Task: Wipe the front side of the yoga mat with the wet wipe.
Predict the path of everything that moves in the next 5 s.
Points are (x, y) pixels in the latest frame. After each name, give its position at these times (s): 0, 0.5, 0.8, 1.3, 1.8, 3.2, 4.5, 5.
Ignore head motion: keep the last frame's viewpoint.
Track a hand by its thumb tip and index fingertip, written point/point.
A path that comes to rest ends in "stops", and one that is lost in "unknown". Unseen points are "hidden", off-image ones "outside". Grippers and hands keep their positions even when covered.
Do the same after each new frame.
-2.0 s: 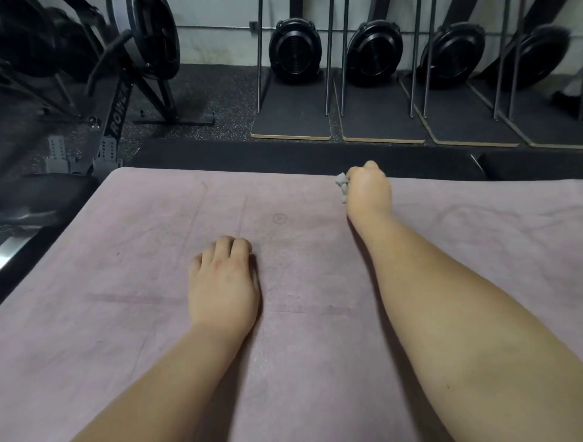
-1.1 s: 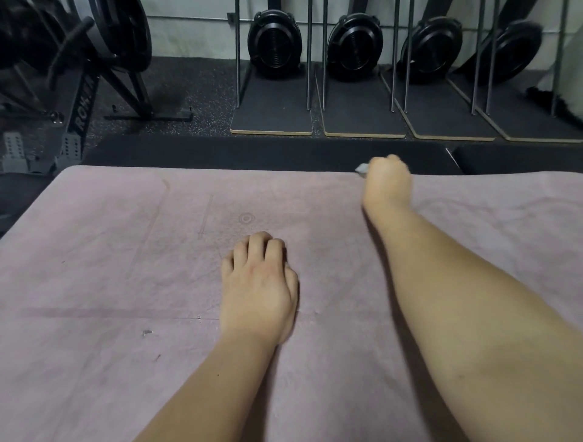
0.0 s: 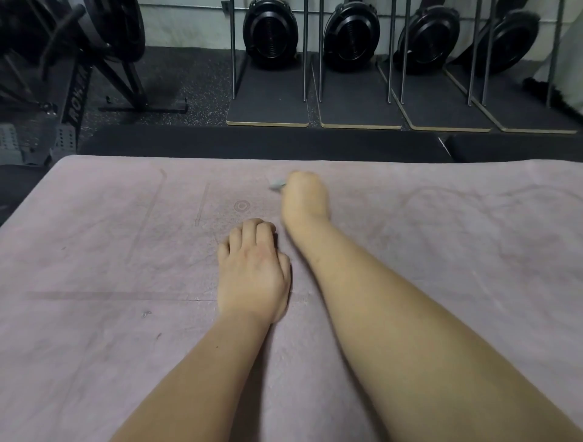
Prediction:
crumpled gray wet wipe: (277, 186) (371, 175) (244, 200) (363, 188) (315, 201) (279, 217) (377, 219) (336, 236)
left hand: (274, 251)/(269, 242) (273, 254)/(269, 242) (265, 254)/(262, 247) (270, 256)/(266, 242) (260, 254)/(263, 240) (258, 285)/(258, 266) (255, 285)/(255, 267) (253, 283)/(253, 265)
right hand: (294, 191)/(289, 188) (388, 182)/(384, 181) (262, 203)/(258, 200) (381, 196)/(375, 196) (336, 207)/(333, 202) (301, 221)/(291, 217) (393, 225)/(384, 218) (346, 241)/(342, 241)

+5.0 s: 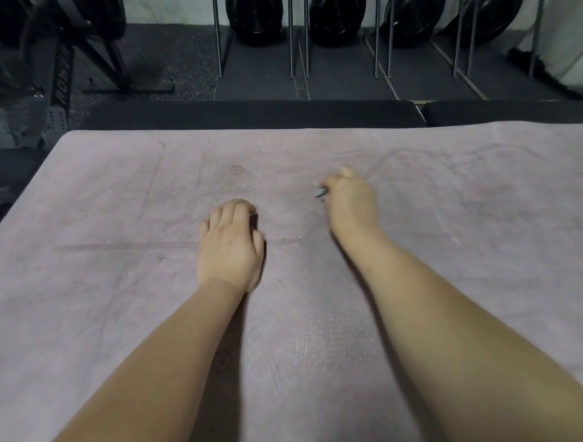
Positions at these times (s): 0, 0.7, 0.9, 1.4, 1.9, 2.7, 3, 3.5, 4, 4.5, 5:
crumpled gray wet wipe: (321, 192) (299, 208) (361, 197) (279, 229) (324, 219) (283, 242) (263, 261) (248, 272) (281, 228) (219, 305) (259, 248)
left hand: (250, 232)/(250, 217) (249, 234)/(249, 216) (249, 233)/(250, 217) (246, 238)/(249, 229) (222, 268)/(232, 244) (215, 263)/(224, 240) (188, 277)/(196, 253) (175, 311)/(179, 284) (173, 310)/(180, 286) (126, 280)/(122, 325) (117, 278)/(127, 292)
right hand: (329, 196)/(326, 197) (308, 213)/(304, 213) (379, 204)/(367, 195) (287, 233)/(286, 229) (339, 223)/(327, 213) (297, 245)/(286, 233) (271, 266)/(272, 263) (262, 275)/(250, 265) (293, 229)/(285, 219) (238, 298)/(221, 298) (268, 252)/(261, 236)

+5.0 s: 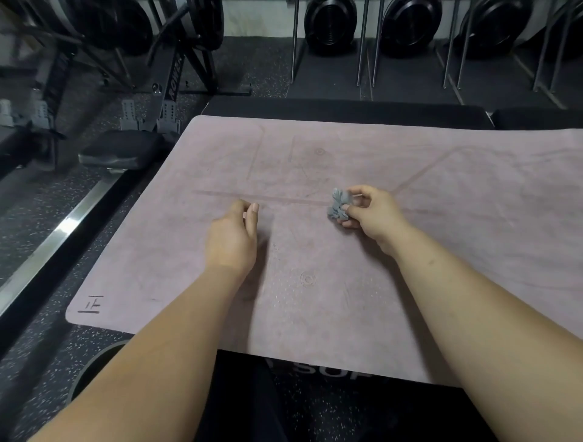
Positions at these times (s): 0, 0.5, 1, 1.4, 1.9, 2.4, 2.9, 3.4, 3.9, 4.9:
crumpled gray wet wipe: (339, 206) (343, 194) (270, 214) (333, 195) (313, 219) (327, 218) (308, 243) (385, 232) (316, 266) (409, 265)
left hand: (251, 204)/(250, 218) (249, 209)/(246, 225) (251, 206)/(247, 223) (246, 209)/(248, 219) (232, 222)/(237, 221) (252, 230)/(254, 231) (258, 236)/(262, 236) (293, 258)/(292, 253) (288, 262)/(291, 251) (301, 275)/(298, 257)
right hand: (345, 211)/(343, 197) (341, 200)/(342, 192) (274, 215)/(270, 217) (343, 201)/(337, 195) (321, 222)/(326, 221) (331, 222)/(334, 226) (313, 254)/(319, 252) (392, 233)/(396, 241) (321, 276)/(324, 272) (423, 270)/(422, 267)

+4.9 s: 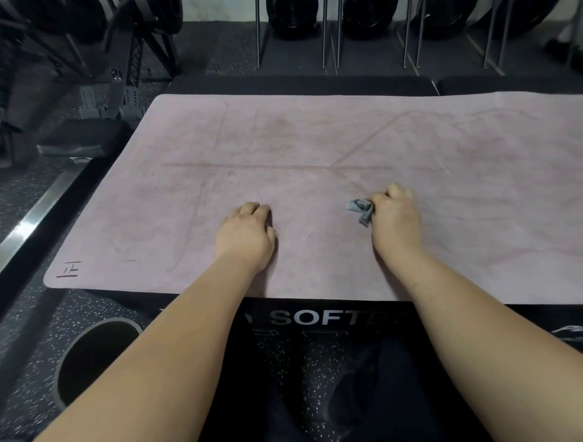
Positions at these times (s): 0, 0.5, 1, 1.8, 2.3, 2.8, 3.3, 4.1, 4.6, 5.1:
crumpled gray wet wipe: (361, 211) (344, 213) (356, 220) (307, 245) (368, 230) (290, 264) (314, 263) (369, 264) (445, 246) (487, 241)
left hand: (267, 226)/(264, 213) (267, 223)/(264, 211) (275, 229)/(265, 208) (276, 230)/(264, 209) (276, 229)/(264, 207) (279, 232)/(267, 210) (306, 260)/(306, 235) (351, 224)/(351, 214) (379, 234)/(360, 221) (382, 234)/(361, 215)
right hand: (372, 213)/(372, 211) (353, 220)/(344, 215) (364, 229)/(369, 227) (319, 258)/(316, 253) (379, 241)/(377, 240) (302, 272)/(303, 266) (315, 280)/(316, 286) (373, 270)/(381, 282) (462, 254)/(453, 248) (510, 250)/(496, 248)

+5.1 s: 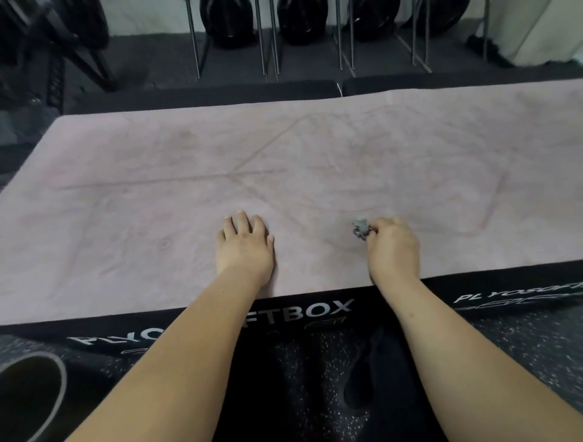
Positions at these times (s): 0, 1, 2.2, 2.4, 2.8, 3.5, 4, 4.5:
crumpled gray wet wipe: (362, 229) (338, 214) (319, 203) (242, 214) (286, 205) (289, 192) (333, 182) (339, 178)
left hand: (268, 233)/(252, 217) (268, 235)/(251, 219) (247, 216)/(242, 216) (238, 218)/(236, 213) (243, 221)/(241, 213) (247, 216)/(238, 214) stops
right hand: (379, 235)/(370, 234) (349, 222)/(345, 213) (327, 208)/(325, 207) (253, 227)/(247, 224) (297, 213)/(293, 207) (296, 197)/(290, 192) (342, 185)/(340, 183) (341, 184)/(346, 182)

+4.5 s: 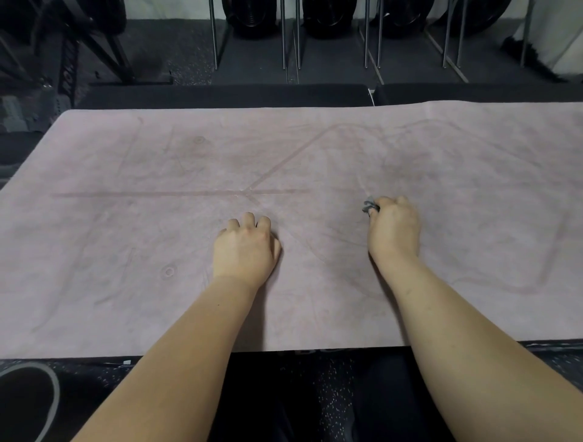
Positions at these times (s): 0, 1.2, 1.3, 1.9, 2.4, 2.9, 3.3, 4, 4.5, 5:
crumpled gray wet wipe: (370, 206) (278, 212) (319, 200) (271, 202) (317, 183) (368, 168) (270, 181) (269, 168) (334, 146) (341, 136)
left hand: (261, 243)/(252, 242) (250, 241)/(248, 240) (251, 240)/(248, 240) (262, 219)/(253, 215) (267, 206)/(259, 206) (263, 199)/(256, 204) (260, 198)/(253, 203) (263, 181)/(257, 182) (278, 171)/(267, 166) (280, 167)/(269, 167)
right hand: (373, 214)/(378, 211) (283, 217)/(283, 214) (324, 205)/(322, 203) (278, 205)/(273, 202) (324, 186)/(318, 182) (375, 172)/(371, 166) (279, 184)/(269, 179) (275, 173)/(263, 170) (342, 147)/(334, 142) (348, 142)/(340, 137)

